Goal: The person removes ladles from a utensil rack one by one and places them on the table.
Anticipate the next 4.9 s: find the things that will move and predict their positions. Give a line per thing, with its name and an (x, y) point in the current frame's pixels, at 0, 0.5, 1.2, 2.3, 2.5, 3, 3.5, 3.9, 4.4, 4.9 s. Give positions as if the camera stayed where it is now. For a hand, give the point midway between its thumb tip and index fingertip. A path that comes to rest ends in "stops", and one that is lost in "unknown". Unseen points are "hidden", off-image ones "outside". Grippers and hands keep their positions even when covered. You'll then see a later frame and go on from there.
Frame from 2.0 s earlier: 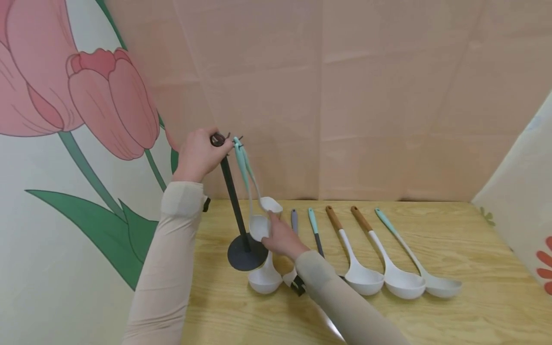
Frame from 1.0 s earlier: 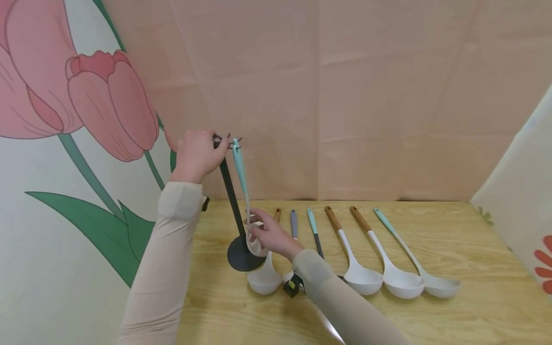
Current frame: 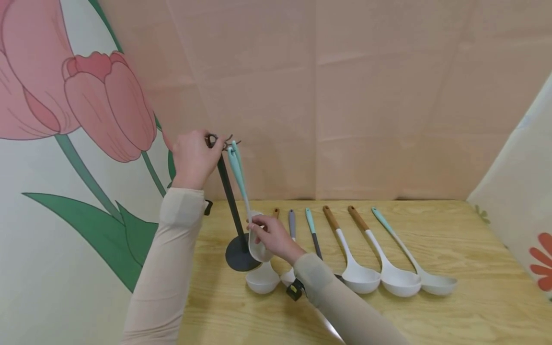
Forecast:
white ladle with mint handle: (247, 206) (246, 208) (245, 210) (247, 210) (248, 210) (255, 213) (268, 217) (280, 227) (298, 236) (315, 237)
right hand: (258, 225) (257, 224) (255, 223) (257, 220) (257, 221) (264, 225) (276, 228) (289, 236) (306, 244) (324, 246)

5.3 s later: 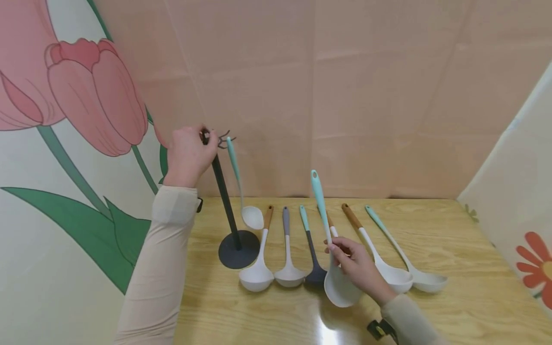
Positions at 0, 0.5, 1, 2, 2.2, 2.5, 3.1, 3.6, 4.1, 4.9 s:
white ladle with mint handle: (329, 239) (350, 242) (377, 236) (432, 234) (439, 232) (446, 237) (435, 247) (431, 251) stops
right hand: (337, 247) (358, 249) (386, 243) (443, 238) (450, 236) (457, 239) (448, 249) (442, 253) stops

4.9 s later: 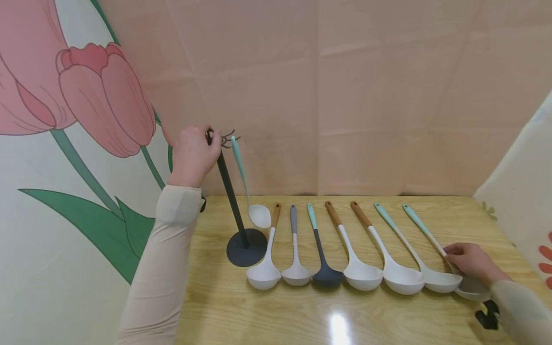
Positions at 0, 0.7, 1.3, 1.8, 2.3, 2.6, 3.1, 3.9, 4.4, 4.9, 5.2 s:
white ladle with mint handle: (246, 185) (246, 185) (246, 185) (246, 185) (246, 185) (246, 185) (246, 185) (240, 203) (242, 208) (245, 212) (247, 213)
right hand: (457, 255) (444, 242) (393, 229) (340, 221) (298, 223) (282, 218) (267, 217) (256, 213) (255, 217) stops

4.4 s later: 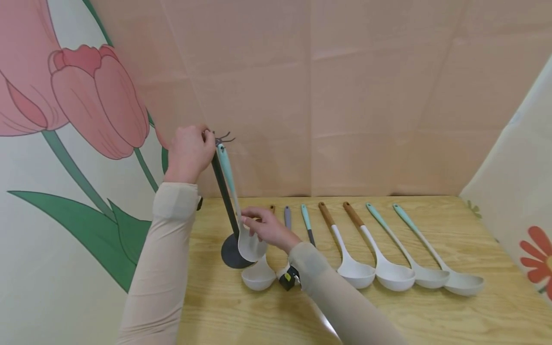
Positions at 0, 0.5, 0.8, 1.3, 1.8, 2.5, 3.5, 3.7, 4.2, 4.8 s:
white ladle with mint handle: (237, 204) (240, 207) (242, 207) (244, 206) (245, 205) (249, 208) (263, 211) (267, 212) (277, 216) (290, 218)
right hand: (250, 217) (252, 219) (253, 220) (254, 217) (254, 217) (259, 218) (272, 221) (275, 222) (286, 226) (299, 227)

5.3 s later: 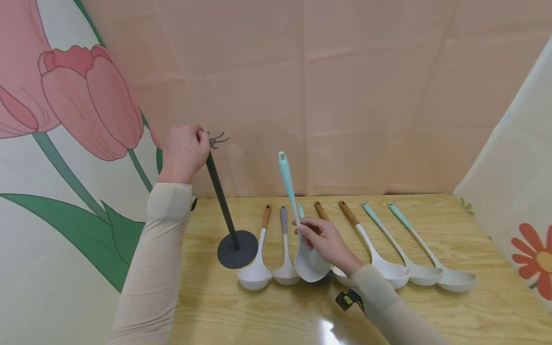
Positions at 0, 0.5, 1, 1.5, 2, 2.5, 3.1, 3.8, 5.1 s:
white ladle with mint handle: (297, 218) (310, 216) (322, 217) (337, 217) (355, 218) (373, 220) (395, 222) (420, 222) (460, 226)
right hand: (306, 226) (319, 226) (331, 226) (347, 226) (365, 229) (382, 228) (403, 229) (432, 226) (474, 229)

